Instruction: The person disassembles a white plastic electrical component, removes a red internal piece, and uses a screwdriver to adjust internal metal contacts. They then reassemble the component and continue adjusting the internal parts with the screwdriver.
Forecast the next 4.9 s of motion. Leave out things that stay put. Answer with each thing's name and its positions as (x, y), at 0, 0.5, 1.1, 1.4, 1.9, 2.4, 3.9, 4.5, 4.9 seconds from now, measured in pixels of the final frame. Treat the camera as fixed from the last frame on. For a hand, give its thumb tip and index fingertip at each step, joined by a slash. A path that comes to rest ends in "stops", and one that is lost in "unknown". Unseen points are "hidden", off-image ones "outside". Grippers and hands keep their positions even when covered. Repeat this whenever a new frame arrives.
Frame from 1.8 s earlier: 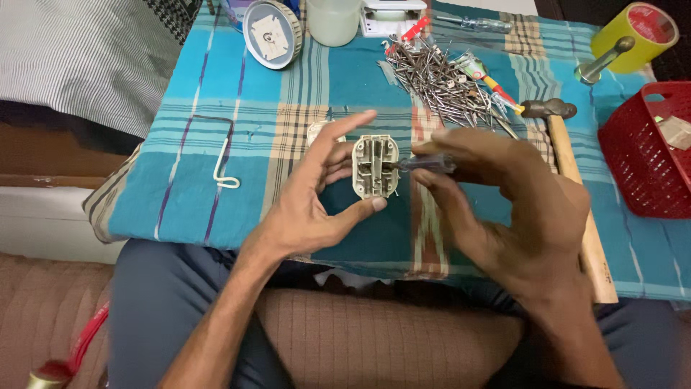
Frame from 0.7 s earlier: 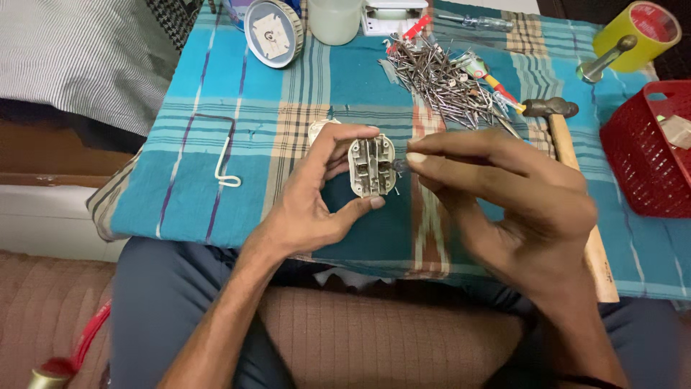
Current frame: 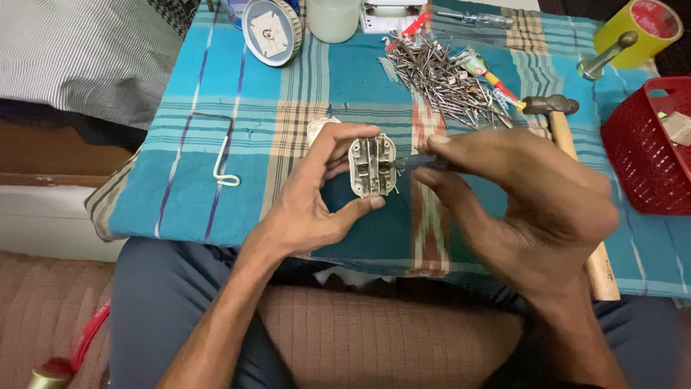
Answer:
right hand: (428, 171)/(448, 141) (416, 183)/(434, 149) (422, 171)/(450, 150) (423, 175)/(432, 145) (435, 165)/(453, 129) (433, 170)/(449, 135) (438, 167)/(447, 131) (433, 170)/(446, 148) (415, 179)/(427, 155)

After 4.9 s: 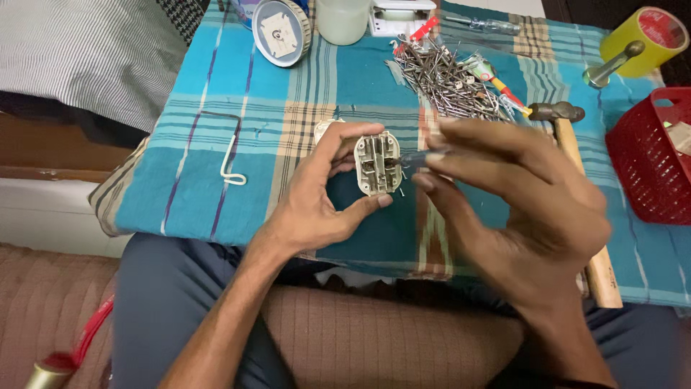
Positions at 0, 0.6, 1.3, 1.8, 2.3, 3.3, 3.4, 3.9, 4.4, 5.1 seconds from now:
white plastic plug adapter body: (378, 163) (378, 165) (378, 164) (380, 166) (379, 164) (384, 160) (385, 162) (356, 170) (352, 158) (363, 164)
screwdriver with translucent purple handle: (416, 159) (416, 162) (420, 159) (420, 161) (445, 149) hidden hidden hidden (489, 179) (447, 177)
small brass contact with pin: (390, 163) (390, 165) (390, 163) (393, 167) (390, 164) (403, 156) (403, 158) (370, 170) (367, 158) (379, 165)
left hand: (385, 202)/(378, 129) (384, 203)/(380, 130) (385, 202)/(380, 131) (386, 205)/(385, 134) (388, 207)/(380, 130) (355, 156)/(377, 147) (362, 169)/(381, 155) (351, 177)/(363, 154) (351, 172)/(360, 153) (356, 171)/(368, 157)
right hand: (424, 177)/(438, 153) (432, 171)/(446, 143) (441, 167)/(456, 131) (439, 169)/(445, 136) (481, 143)/(493, 93) (418, 166)/(412, 165) (417, 168)/(412, 164) (423, 179)/(422, 145) (524, 135)/(507, 136) (460, 178)/(456, 155)

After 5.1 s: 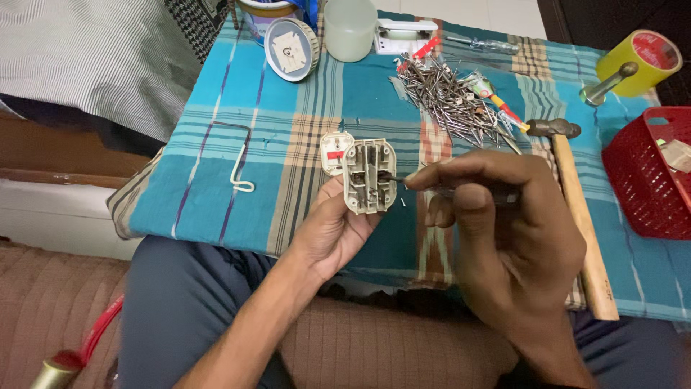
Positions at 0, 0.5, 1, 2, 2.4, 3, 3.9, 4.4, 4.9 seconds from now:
white plastic plug adapter body: (369, 176) (375, 179) (377, 183) (378, 181) (379, 177) (387, 187) (374, 192) (358, 197) (341, 203)
screwdriver with translucent purple handle: (448, 189) (441, 192) (421, 201) (430, 206) (424, 198) (419, 202) (407, 197) stops
left hand: (363, 183)/(374, 169) (366, 183)/(379, 164) (350, 167)/(352, 162) (357, 167)/(359, 164) (359, 165)/(361, 165) (360, 168)/(360, 170) (329, 140)/(365, 158) (363, 159)/(396, 193) (322, 164)/(326, 154)
right hand: (460, 190)/(456, 169) (443, 191)/(456, 160) (435, 201)/(419, 220) (422, 191)/(421, 170) (427, 182)/(422, 165) (421, 201)/(410, 201) (415, 200)/(403, 191) stops

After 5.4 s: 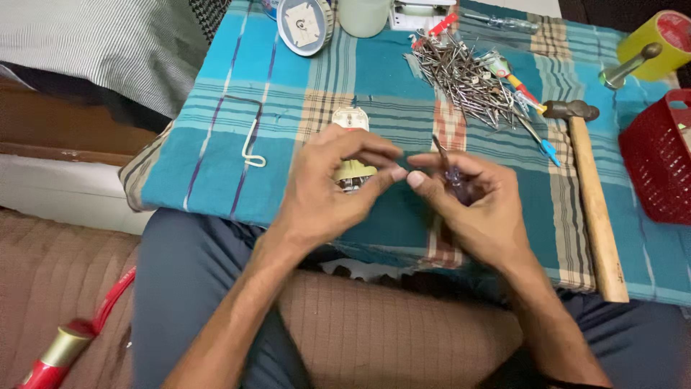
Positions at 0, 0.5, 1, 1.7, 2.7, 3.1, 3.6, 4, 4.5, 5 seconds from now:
white plastic plug adapter body: (354, 175) (355, 179) (372, 170) (409, 146) (424, 164) (427, 173) (426, 175) (420, 170) (411, 178) (444, 172)
screwdriver with translucent purple handle: (452, 175) (484, 166) (484, 162) (481, 171) (486, 172) (473, 173) (497, 167) (521, 168) (520, 185) (493, 189)
small brass contact with pin: hidden hidden hidden hidden (430, 164) (432, 172) (441, 165) (468, 172) (488, 161) (463, 168)
left hand: (398, 177)/(395, 155) (364, 198)/(349, 158) (376, 187)/(373, 159) (410, 169)/(395, 125) (408, 183)/(409, 143) (407, 185)/(412, 148) (404, 185)/(407, 150) (396, 171)/(401, 145) (388, 173)/(392, 145) (441, 194)/(435, 163)
right hand: (416, 179)/(414, 167) (467, 163)/(471, 159) (453, 162)/(456, 154) (434, 166)/(433, 158) (442, 167)/(447, 159) (442, 170)/(440, 178) (458, 167)/(455, 175) (489, 174)/(481, 177) (509, 163)/(506, 176) (487, 171)/(480, 185)

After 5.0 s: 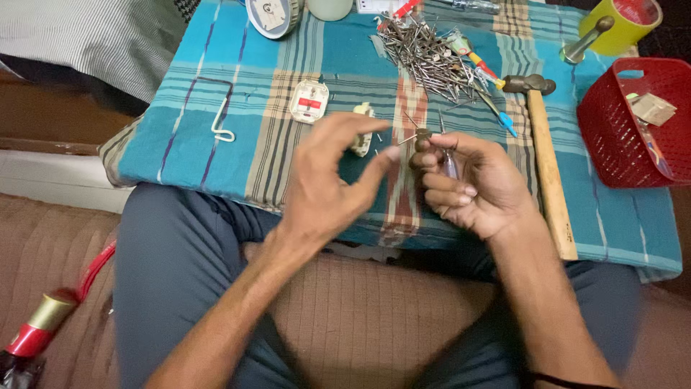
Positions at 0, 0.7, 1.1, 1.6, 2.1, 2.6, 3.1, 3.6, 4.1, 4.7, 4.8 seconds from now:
screwdriver with translucent purple handle: (447, 155) (437, 162) (455, 138) (455, 141) (460, 144) (449, 147) (446, 146) (441, 154) (436, 162) stops
small brass contact with pin: (419, 136) (415, 138) (404, 138) (400, 140) (399, 142) (400, 144) (394, 146) (393, 146) (387, 143) stops
left hand: (392, 156)/(384, 126) (398, 147)/(396, 126) (386, 143)/(388, 125) (385, 143)/(387, 123) (396, 153)/(393, 128) (393, 154)/(391, 136) (388, 151)/(388, 130) (386, 151)/(382, 132) (378, 143)/(377, 128) stops
right hand: (441, 138)/(436, 151) (437, 140)/(422, 156) (424, 141)/(420, 154) (415, 144)/(408, 141) (411, 149)/(411, 142) (414, 153)/(404, 151) (408, 155)/(405, 153) (414, 154)/(401, 161) (395, 150)/(399, 147) (392, 155)/(394, 150) (393, 155)/(393, 150)

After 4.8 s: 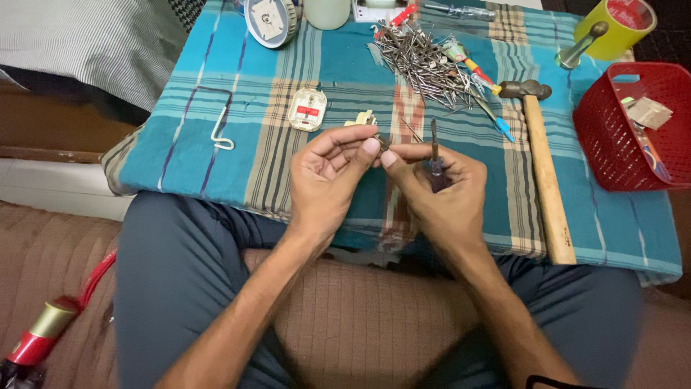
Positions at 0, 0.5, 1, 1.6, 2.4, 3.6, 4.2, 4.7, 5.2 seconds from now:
white plastic plug adapter body: (363, 119) (363, 119) (363, 119) (363, 119) (363, 119) (363, 119) (359, 133) (362, 132) (347, 125)
screwdriver with translucent purple handle: (435, 163) (442, 167) (449, 165) (447, 162) (435, 160) (443, 161) (455, 149) (456, 149) (461, 136)
small brass contact with pin: (382, 143) (385, 147) (390, 145) (395, 149) (390, 151) (390, 151) (407, 149) (411, 148) (404, 132)
left hand: (373, 146)/(373, 127) (376, 151)/(373, 129) (382, 158)/(375, 126) (390, 162)/(385, 134) (383, 164)/(389, 140) (374, 157)/(375, 131) (349, 139)/(346, 120) (373, 162)/(365, 98) (366, 164)/(351, 98)
right hand: (389, 158)/(389, 153) (396, 160)/(402, 143) (398, 157)/(402, 145) (400, 161)/(399, 153) (404, 160)/(392, 164) (393, 165)/(399, 138) (410, 157)/(414, 142) (414, 157)/(417, 143) (412, 142)/(416, 118)

